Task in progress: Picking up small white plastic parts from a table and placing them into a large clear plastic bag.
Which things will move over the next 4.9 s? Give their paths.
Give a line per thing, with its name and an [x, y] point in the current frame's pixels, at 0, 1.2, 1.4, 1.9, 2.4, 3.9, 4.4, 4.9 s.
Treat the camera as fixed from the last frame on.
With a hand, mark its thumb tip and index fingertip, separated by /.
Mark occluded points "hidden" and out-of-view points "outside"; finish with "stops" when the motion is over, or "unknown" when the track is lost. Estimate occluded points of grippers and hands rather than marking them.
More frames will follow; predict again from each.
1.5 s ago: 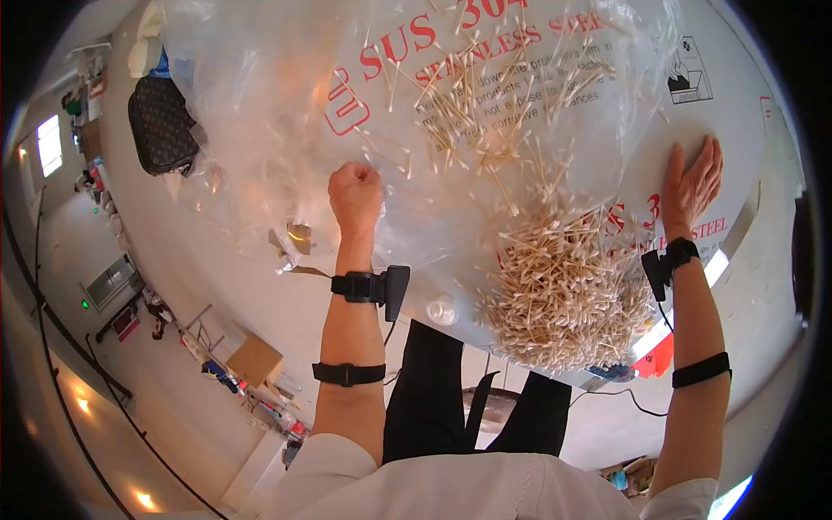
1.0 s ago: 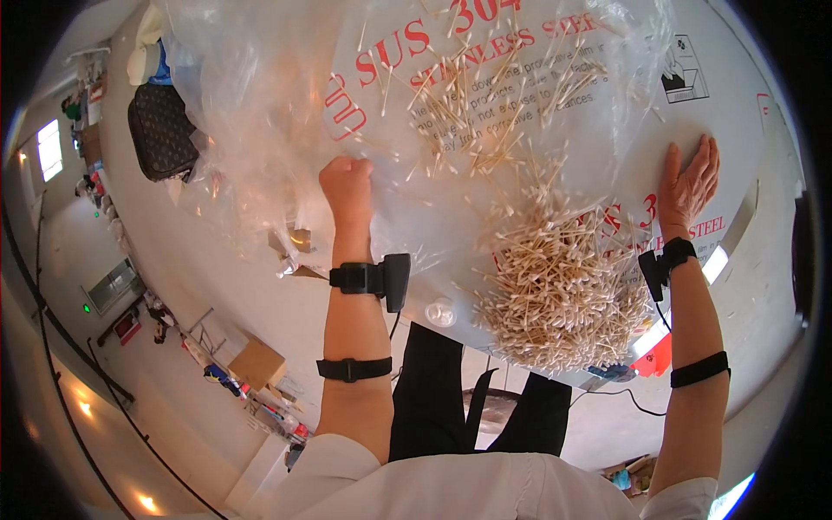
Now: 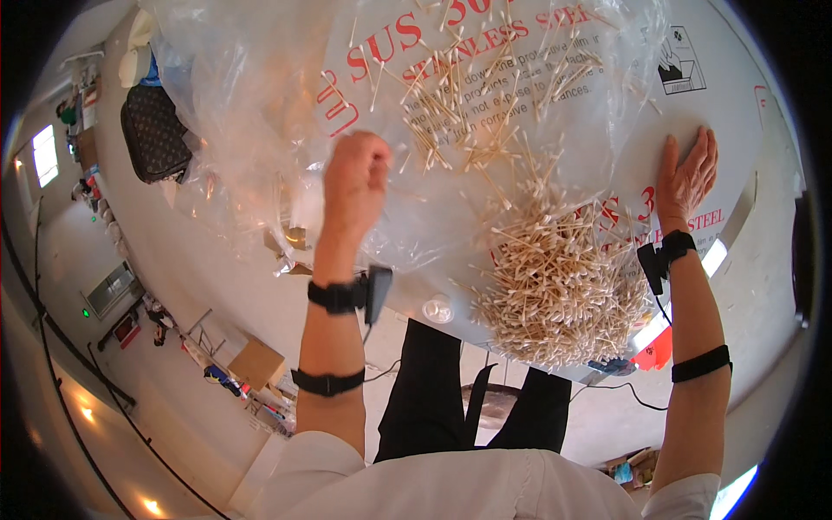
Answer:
left hand: [384, 163]/[384, 155] [435, 106]/[419, 116] [433, 102]/[422, 111] [364, 72]/[365, 83] [367, 72]/[360, 82] [423, 75]/[420, 72] [418, 135]/[415, 139] [479, 141]/[473, 143]

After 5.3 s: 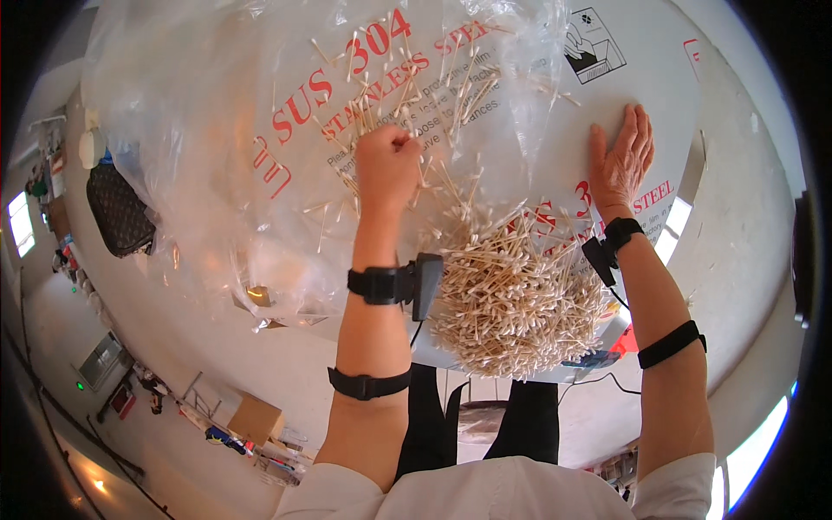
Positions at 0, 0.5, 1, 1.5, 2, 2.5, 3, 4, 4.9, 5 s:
large clear plastic bag: [315, 140] [315, 140] [315, 140] [315, 140] [315, 140] [315, 140] [345, 105] [333, 142] stops
left hand: [418, 143]/[404, 148] [413, 139]/[403, 145] [476, 128]/[463, 131] [451, 74]/[440, 83] [474, 32]/[459, 32] [486, 169]/[480, 140] [513, 91]/[517, 63] [435, 119]/[427, 113] [436, 158]/[432, 155] [429, 149]/[423, 147]

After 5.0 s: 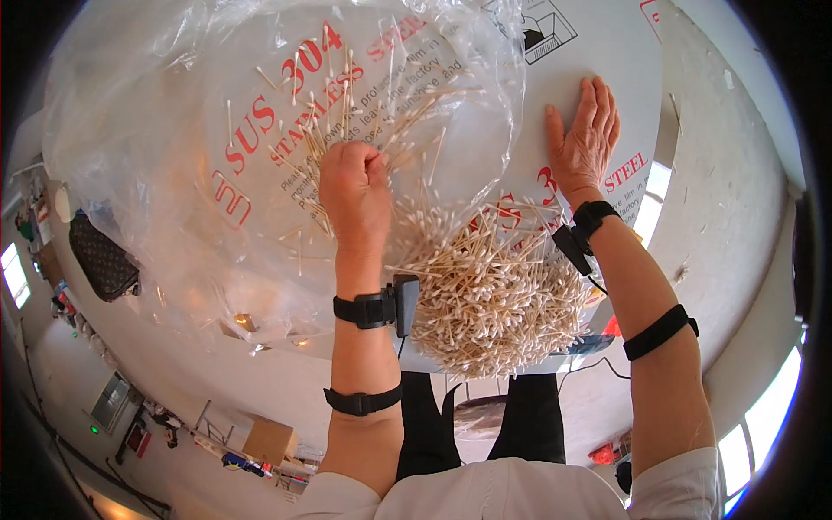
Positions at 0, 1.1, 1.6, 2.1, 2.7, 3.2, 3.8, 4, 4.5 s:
left hand: [378, 158]/[371, 158] [354, 198]/[353, 205] [385, 199]/[370, 193] [364, 190]/[355, 190] [464, 204]/[446, 199] [344, 168]/[337, 156] [350, 133]/[342, 130] [329, 100]/[321, 100] [332, 93]/[328, 94]

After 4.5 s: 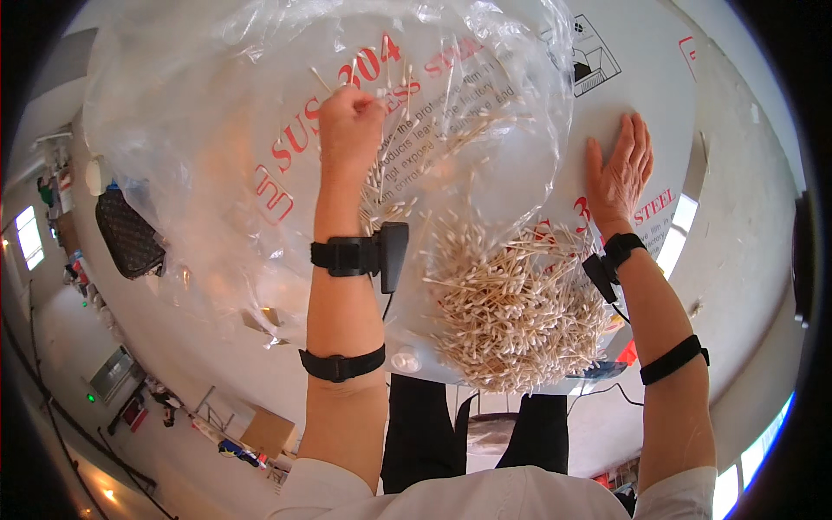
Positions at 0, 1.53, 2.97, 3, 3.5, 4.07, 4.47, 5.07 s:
small bunch of cotton swabs: [354, 83] [380, 90] [315, 126] [317, 128] hidden hidden hidden hidden
cotton swab: hidden hidden hidden hidden hidden hidden [264, 152] [257, 173]
left hand: [380, 103]/[376, 103] [383, 97]/[376, 103] [331, 115]/[328, 119] [328, 116]/[326, 121] [562, 265]/[550, 246] [460, 154]/[448, 158] [269, 148]/[265, 148] [272, 176]/[270, 186]

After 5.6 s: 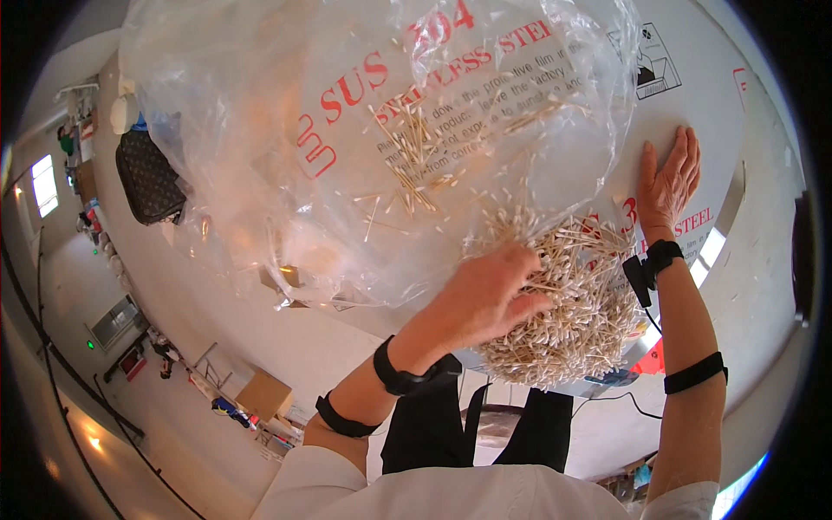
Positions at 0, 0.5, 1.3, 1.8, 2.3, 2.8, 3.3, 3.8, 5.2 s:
small bunch of cotton swabs: hidden hidden hidden [426, 78] [372, 85] [339, 73] hidden hidden hidden
left hand: [534, 276]/[525, 258] [378, 117]/[386, 94] [421, 80]/[412, 78] [423, 86]/[414, 85] [374, 75]/[376, 83] [362, 72]/[365, 82] [490, 185]/[486, 186] [447, 73]/[436, 75] [421, 128]/[417, 126]

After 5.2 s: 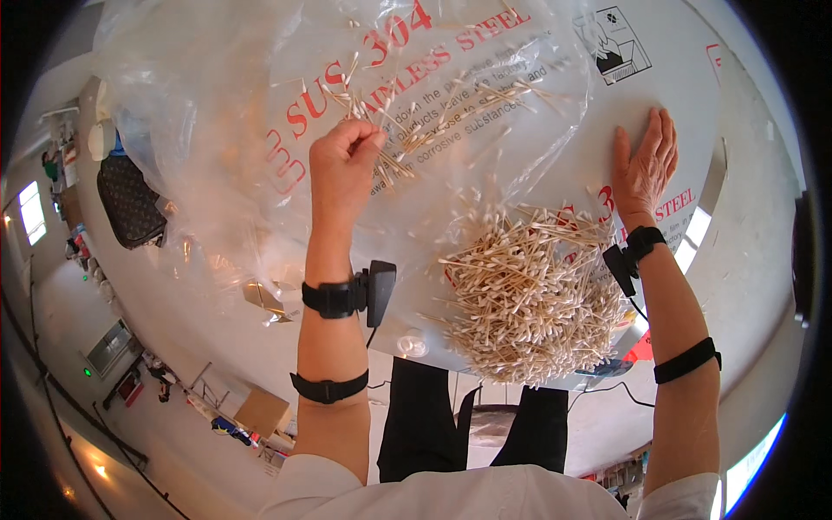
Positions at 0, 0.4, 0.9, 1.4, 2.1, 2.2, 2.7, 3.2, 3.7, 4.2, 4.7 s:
cotton swab: hidden hidden hidden [351, 188] [335, 188] [336, 189] [378, 226] hidden hidden hidden hidden
left hand: [379, 135]/[375, 134] [389, 158]/[382, 157] [366, 162]/[356, 160] [344, 203]/[336, 203] [339, 192]/[346, 193] [339, 193]/[346, 193] [381, 217]/[382, 223] [378, 187]/[367, 160] [369, 263]/[373, 252] [324, 277]/[317, 278] [378, 205]/[369, 191]

